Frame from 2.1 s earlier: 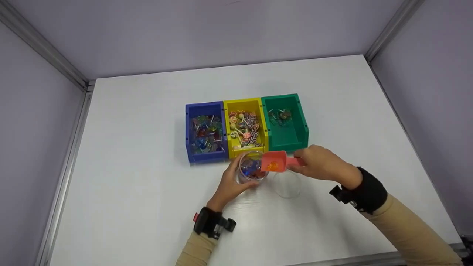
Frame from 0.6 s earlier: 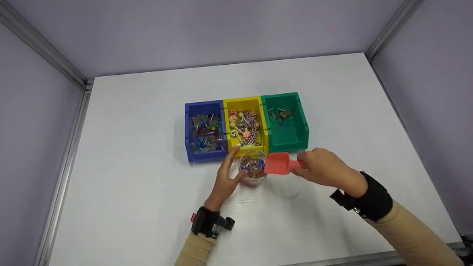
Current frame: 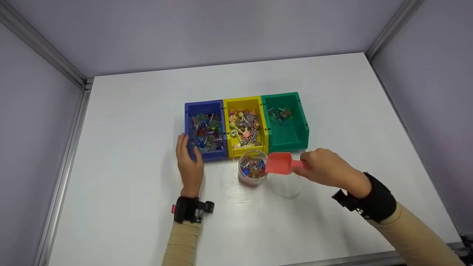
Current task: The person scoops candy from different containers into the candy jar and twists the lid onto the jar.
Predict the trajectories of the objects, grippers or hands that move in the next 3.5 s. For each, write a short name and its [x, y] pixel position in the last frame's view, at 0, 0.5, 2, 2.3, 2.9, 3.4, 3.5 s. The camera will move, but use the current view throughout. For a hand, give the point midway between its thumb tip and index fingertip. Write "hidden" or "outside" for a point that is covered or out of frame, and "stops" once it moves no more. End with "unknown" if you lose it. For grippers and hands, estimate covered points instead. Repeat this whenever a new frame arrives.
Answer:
red plastic scoop: [281, 163] [285, 161] [292, 131] [291, 130] [290, 122] [287, 117] [286, 117]
right hand: [298, 170] [303, 168] [299, 135] [299, 134] [299, 127] [296, 121] [295, 120]

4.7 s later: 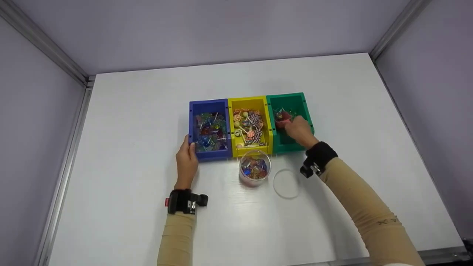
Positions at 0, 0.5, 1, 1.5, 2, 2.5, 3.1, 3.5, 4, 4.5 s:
red plastic scoop: [284, 120] [282, 119] [282, 118] [283, 118] [284, 117] [286, 117] [288, 117] [291, 121] [293, 123] [291, 128]
scoopful of colorful lollipops: [281, 115] [282, 114] [282, 114] [282, 112] [282, 111] [283, 111] [286, 112] [288, 116] [289, 119] [286, 123]
right hand: [288, 126] [282, 126] [282, 127] [284, 126] [286, 128] [287, 129] [292, 131] [297, 135] [301, 139] [304, 144]

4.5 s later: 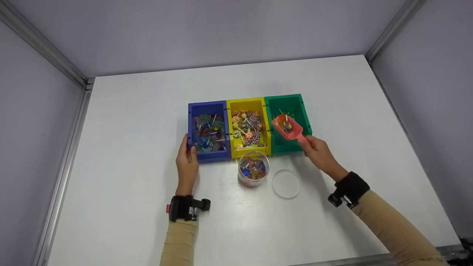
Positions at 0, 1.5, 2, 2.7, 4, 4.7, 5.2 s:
red plastic scoop: [289, 129] [275, 160] [271, 164] [273, 163] [271, 164] [266, 164] [253, 162]
scoopful of colorful lollipops: [284, 123] [266, 157] [262, 161] [253, 166] hidden hidden hidden
left hand: [192, 139] [252, 164] [252, 165] [252, 165] [250, 167] [216, 151] [192, 136]
right hand: [301, 144] [291, 166] [283, 165] [289, 168] [281, 160] [285, 170] [272, 167]

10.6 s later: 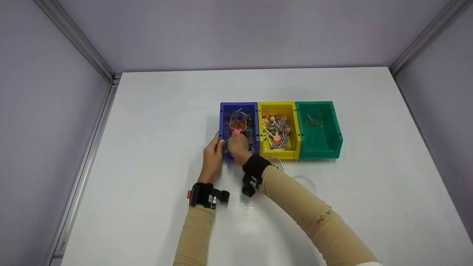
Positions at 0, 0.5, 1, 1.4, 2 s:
right hand: [234, 135] [236, 135] [238, 136] [238, 136] [248, 143]

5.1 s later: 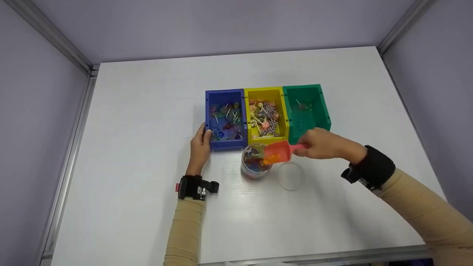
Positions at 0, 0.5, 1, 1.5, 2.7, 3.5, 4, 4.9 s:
red plastic scoop: [279, 152] [279, 152] [278, 153] [284, 154] [316, 128] [304, 130] [298, 125] [305, 113]
right hand: [299, 154] [302, 153] [300, 155] [305, 157] [328, 135] [313, 127] [301, 125] [300, 113]

